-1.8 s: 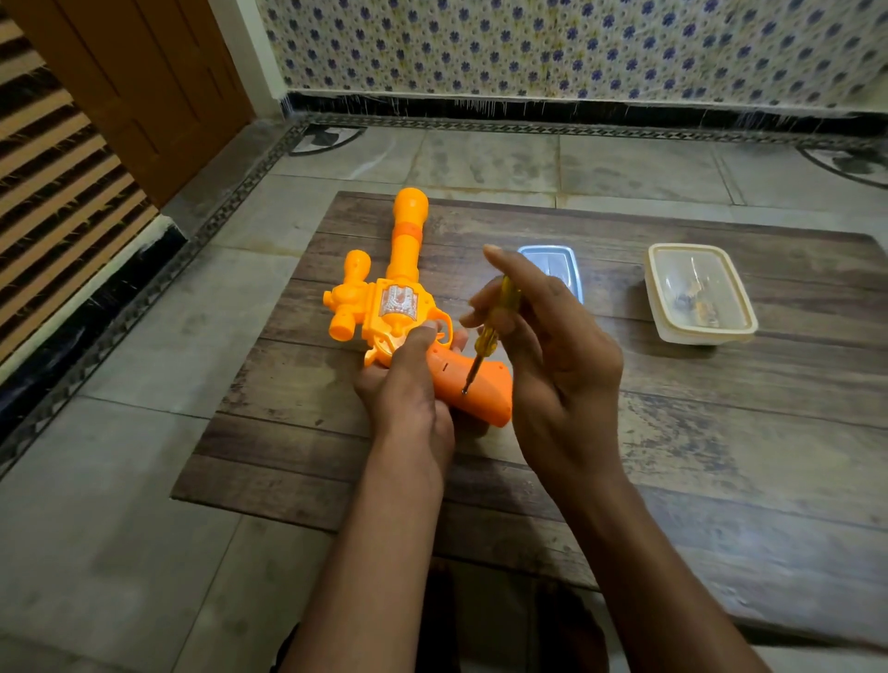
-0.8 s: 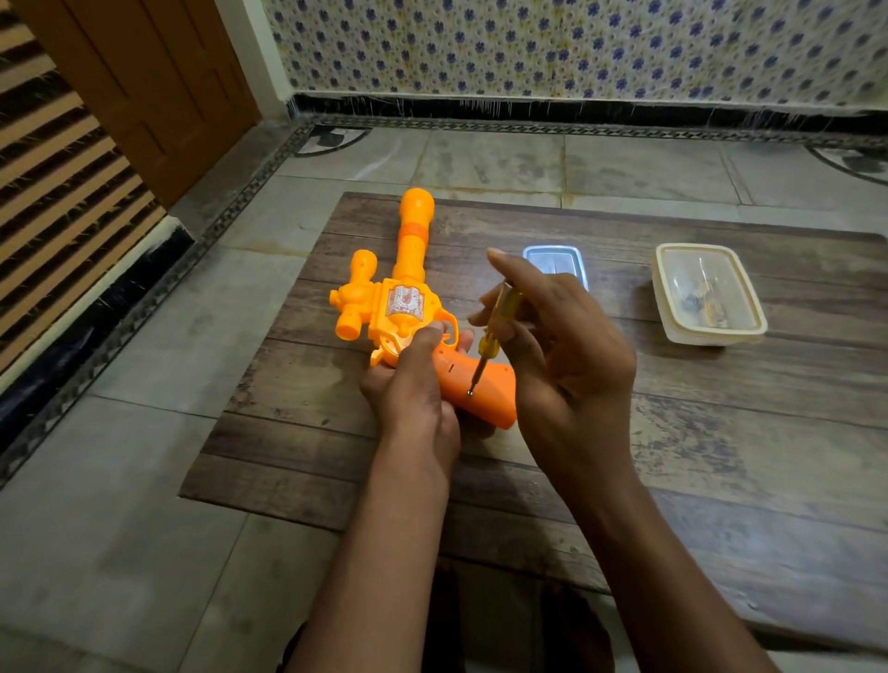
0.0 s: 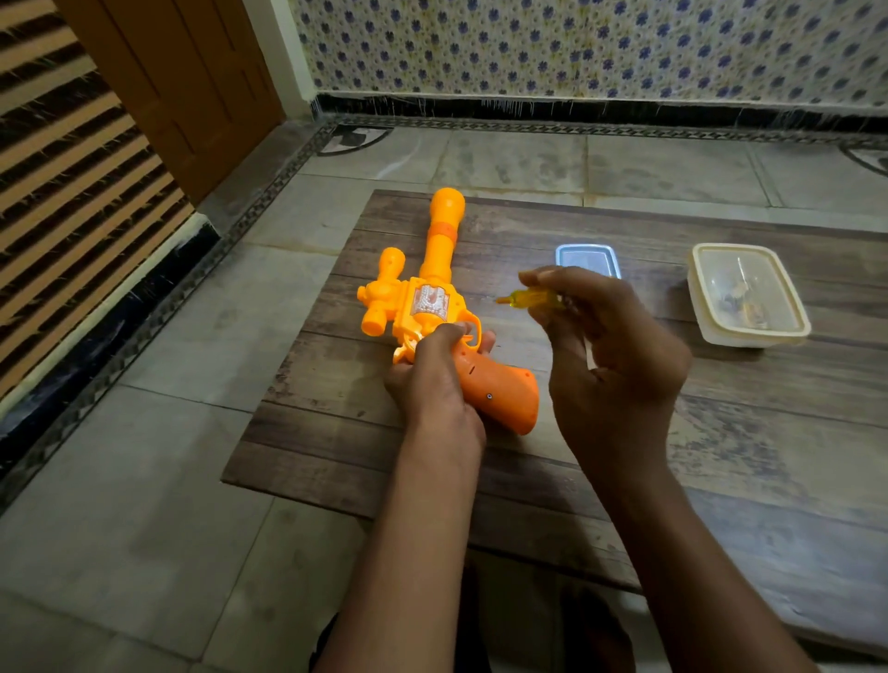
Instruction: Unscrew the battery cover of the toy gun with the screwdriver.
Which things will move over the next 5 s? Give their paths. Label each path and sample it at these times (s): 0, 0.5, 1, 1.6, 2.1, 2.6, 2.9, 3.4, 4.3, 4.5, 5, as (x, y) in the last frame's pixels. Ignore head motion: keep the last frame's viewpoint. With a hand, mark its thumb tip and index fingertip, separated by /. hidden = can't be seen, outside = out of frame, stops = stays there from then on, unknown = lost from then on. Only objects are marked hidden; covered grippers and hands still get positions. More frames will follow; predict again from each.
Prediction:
orange toy gun: (430, 305) (413, 307) (401, 298) (501, 256) (530, 266) (523, 259) (524, 258) (526, 261) (534, 266) (530, 259) (452, 264)
yellow screwdriver: (530, 298) (507, 291) (492, 287) hidden hidden hidden hidden hidden hidden hidden (491, 304)
orange battery cover: (501, 390) (483, 390) (468, 384) hidden hidden hidden hidden hidden hidden hidden (495, 369)
tiny metal screw: (488, 395) (469, 396) (454, 389) hidden hidden hidden hidden hidden hidden hidden hidden
left hand: (474, 324)/(442, 318) (447, 323)/(417, 327) (439, 318)/(422, 316) (526, 307)/(479, 266) (554, 313)/(497, 277) (544, 305)/(491, 275) (543, 302)/(492, 274) (548, 306)/(496, 274) (561, 308)/(506, 274) (554, 304)/(498, 274) (471, 293)/(446, 291)
right hand: (553, 305)/(550, 286) (514, 293)/(482, 285) (500, 332)/(482, 319) (514, 376)/(495, 344) (526, 387)/(509, 352) (515, 383)/(500, 350) (512, 380)/(506, 352) (516, 389)/(510, 358) (522, 403)/(514, 369) (512, 398)/(510, 369) (528, 371)/(535, 355)

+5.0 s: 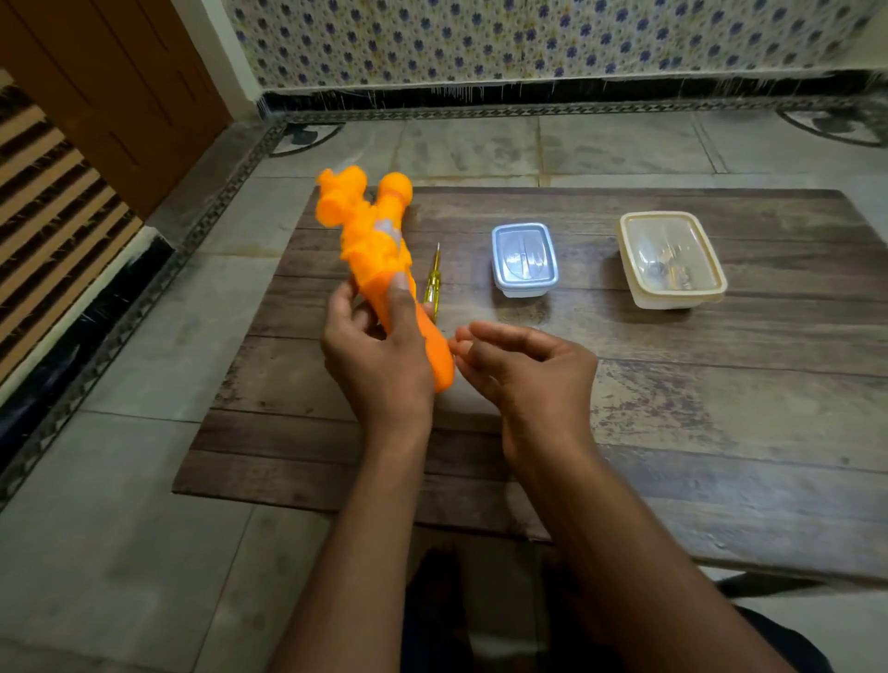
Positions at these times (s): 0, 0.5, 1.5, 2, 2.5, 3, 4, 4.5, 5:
orange toy gun: (380, 253) (351, 305) (350, 325) (350, 307) (362, 286) (365, 286) (374, 290) (377, 289) (350, 291)
orange battery cover: (434, 351) (414, 406) (428, 408) (420, 391) (398, 383) (405, 365) (584, 381) (595, 411) (582, 404)
AA battery: hidden hidden hidden hidden hidden hidden (451, 360) (452, 359) (422, 364)
AA battery: hidden hidden hidden hidden hidden hidden (448, 371) (449, 368) (418, 376)
left hand: (400, 279)/(380, 279) (380, 336)/(370, 363) (393, 350)/(314, 359) (400, 330)/(373, 338) (370, 309)/(382, 318) (397, 317)/(399, 335) (396, 320)/(403, 325) (397, 315)/(401, 319) (391, 313)/(390, 316)
right hand: (464, 350)/(470, 334) (462, 352)/(468, 356) (532, 377)/(531, 381) (474, 354)/(466, 355) (418, 413)/(419, 365) (451, 411)/(449, 381) (584, 379)/(578, 369) (593, 430)/(571, 390) (486, 330)/(466, 307)

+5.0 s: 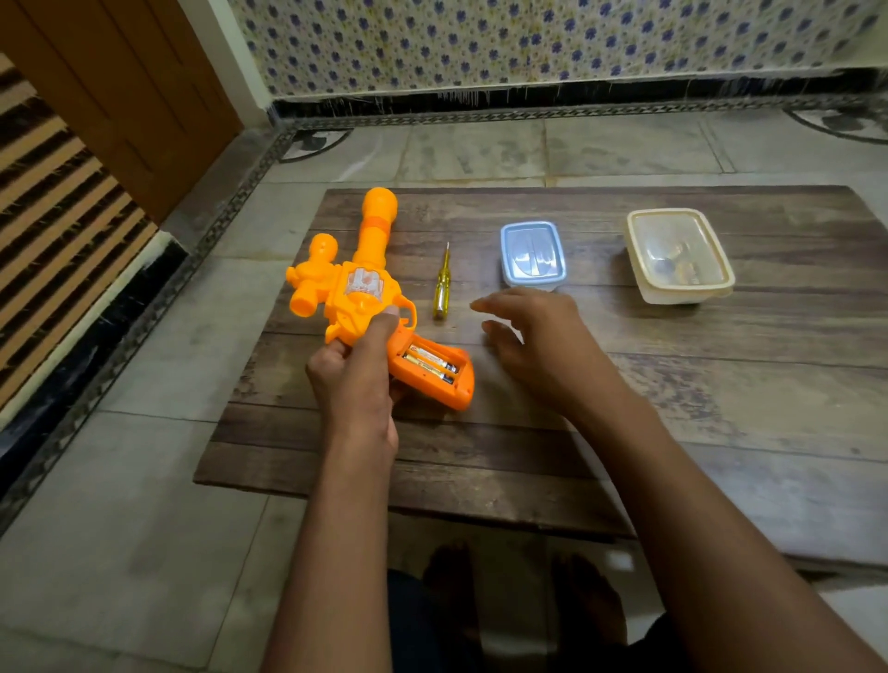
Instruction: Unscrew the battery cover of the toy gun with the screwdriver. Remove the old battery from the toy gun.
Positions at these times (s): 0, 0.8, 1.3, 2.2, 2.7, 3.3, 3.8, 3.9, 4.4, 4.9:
yellow screwdriver: (443, 286) (444, 305) (481, 303) (455, 289) (454, 294) (438, 302) (394, 264) (394, 261) (450, 248) (470, 306)
AA battery: (433, 358) (417, 364) (420, 362) (432, 359) (431, 360) (428, 364) (433, 361) (433, 360) (456, 355) (432, 349)
left hand: (403, 309)/(402, 311) (384, 312)/(380, 312) (391, 311)/(384, 305) (395, 303)/(386, 301) (394, 307)/(385, 306) stops
right hand: (494, 325)/(475, 303) (478, 322)/(471, 325) (482, 283)/(480, 255) (441, 284)/(476, 240) (433, 284)/(476, 255) (417, 296)/(449, 271) (368, 276)/(371, 217) (371, 274)/(374, 218) (441, 247)/(418, 199) (425, 339)/(452, 314)

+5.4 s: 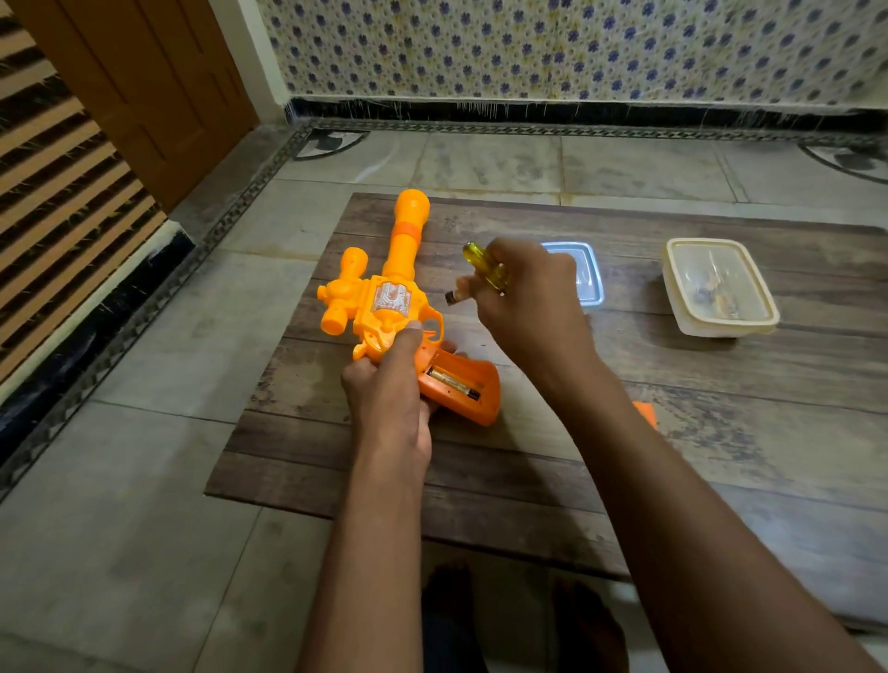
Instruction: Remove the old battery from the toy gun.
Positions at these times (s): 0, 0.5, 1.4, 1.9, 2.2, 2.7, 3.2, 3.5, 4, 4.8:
orange toy gun: (391, 303) (387, 302) (392, 301) (395, 301) (396, 300) (394, 300) (395, 302) (392, 302) (389, 298) (379, 288)
yellow screwdriver: (488, 269) (465, 284) (518, 320) (516, 323) (512, 325) (544, 344) (563, 318) (552, 301) (502, 353) (480, 287)
AA battery: (454, 383) (449, 385) (452, 386) (453, 387) (453, 387) (451, 386) (475, 389) (472, 389) (473, 367) (460, 333)
left hand: (423, 326)/(414, 318) (418, 325)/(405, 320) (426, 327)/(414, 319) (431, 321)/(414, 318) (429, 324)/(414, 322) (428, 329)/(418, 323) (428, 330)/(420, 323) (423, 329)/(414, 322) (423, 325)/(413, 317) (417, 302)/(413, 308)
right hand: (473, 277)/(487, 287) (472, 298)/(466, 290) (488, 333)/(521, 272) (472, 335)/(519, 279) (464, 340)/(504, 282) (507, 335)/(556, 320) (540, 303)/(586, 276) (533, 306)/(559, 242) (491, 367)/(491, 356) (492, 310)/(481, 299)

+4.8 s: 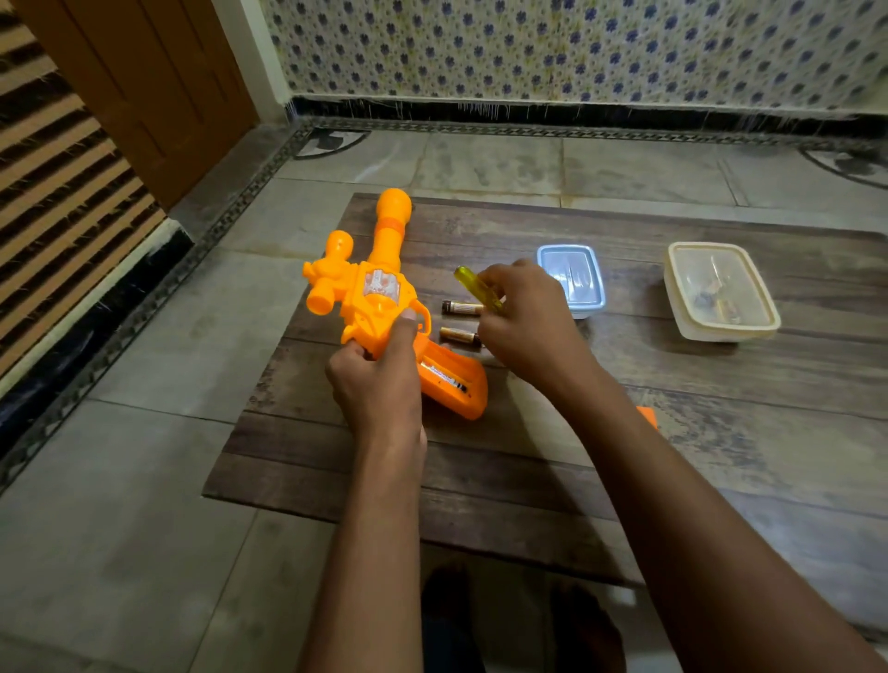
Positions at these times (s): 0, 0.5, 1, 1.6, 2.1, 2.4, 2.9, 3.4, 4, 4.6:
orange toy gun: (380, 290) (372, 294) (372, 295) (398, 270) (473, 255) (466, 252) (374, 276) (354, 320) stops
yellow screwdriver: (481, 290) (432, 276) (434, 268) stops
AA battery: (444, 377) (433, 380) (435, 384) (454, 372) (461, 359) (465, 353) (470, 343) (461, 345) (467, 335) hidden
left hand: (419, 304)/(414, 310) (403, 310)/(394, 313) (401, 319)/(393, 320) (441, 315)/(436, 306) (500, 306)/(452, 267) (499, 298)/(462, 270) (405, 321)/(402, 329) (389, 346)/(380, 385) (379, 345)/(350, 352) (484, 326)/(488, 314)
right hand: (493, 313)/(483, 302) (463, 261)/(430, 257) (449, 258)/(430, 260) (467, 351)/(450, 346) (480, 387)/(445, 350) (475, 383)/(453, 363) (493, 360)/(476, 345) (483, 349)/(479, 360) (502, 329)/(506, 318) (563, 322)/(561, 293)

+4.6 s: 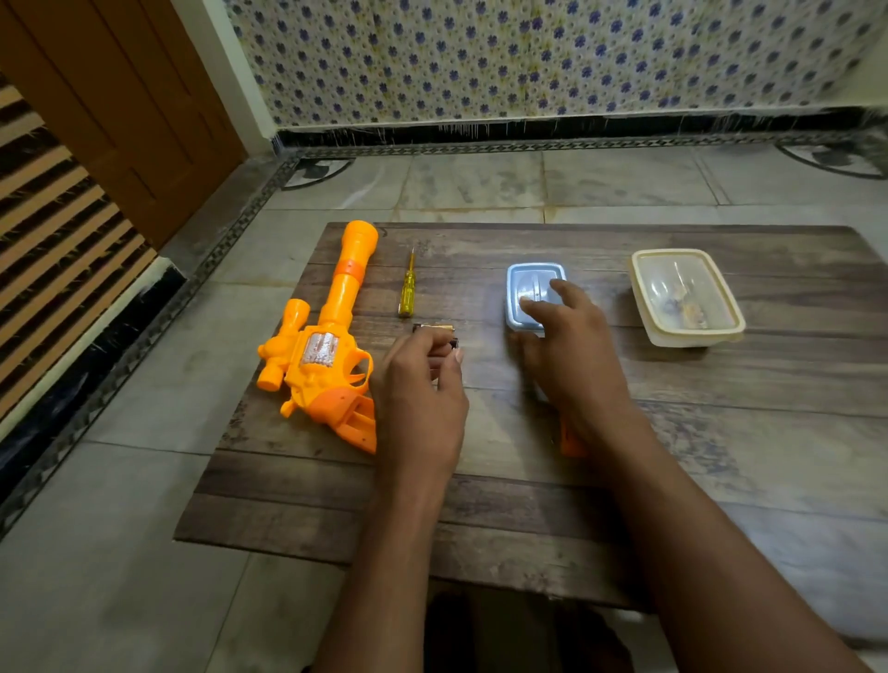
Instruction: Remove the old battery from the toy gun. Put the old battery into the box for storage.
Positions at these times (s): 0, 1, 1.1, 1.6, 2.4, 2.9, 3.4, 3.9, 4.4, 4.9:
blue plastic lid: (536, 291) (496, 326) (494, 326) (483, 316) (490, 317) (480, 326) (481, 315) (472, 318) (528, 268) (487, 277)
small white plastic box: (524, 329) (488, 350) (485, 350) (490, 351) (498, 357) (476, 356) (480, 348) (470, 349) (481, 344) (464, 342)
left hand: (448, 348)/(451, 336) (441, 306)/(468, 302) (442, 308)/(461, 298) (450, 307)/(476, 311) (457, 300)/(482, 302) (433, 303)/(461, 309) (449, 305)/(488, 311) (431, 306)/(477, 317) (447, 313)/(492, 325) (437, 321)/(481, 322)
right hand: (532, 337)/(529, 308) (507, 359)/(509, 331) (508, 355)/(511, 333) (520, 343)/(509, 329) (521, 345)/(510, 338) (536, 369)/(517, 338) (560, 353)/(526, 331) (535, 347)/(517, 324) (577, 280)/(580, 271) (514, 303)/(513, 301)

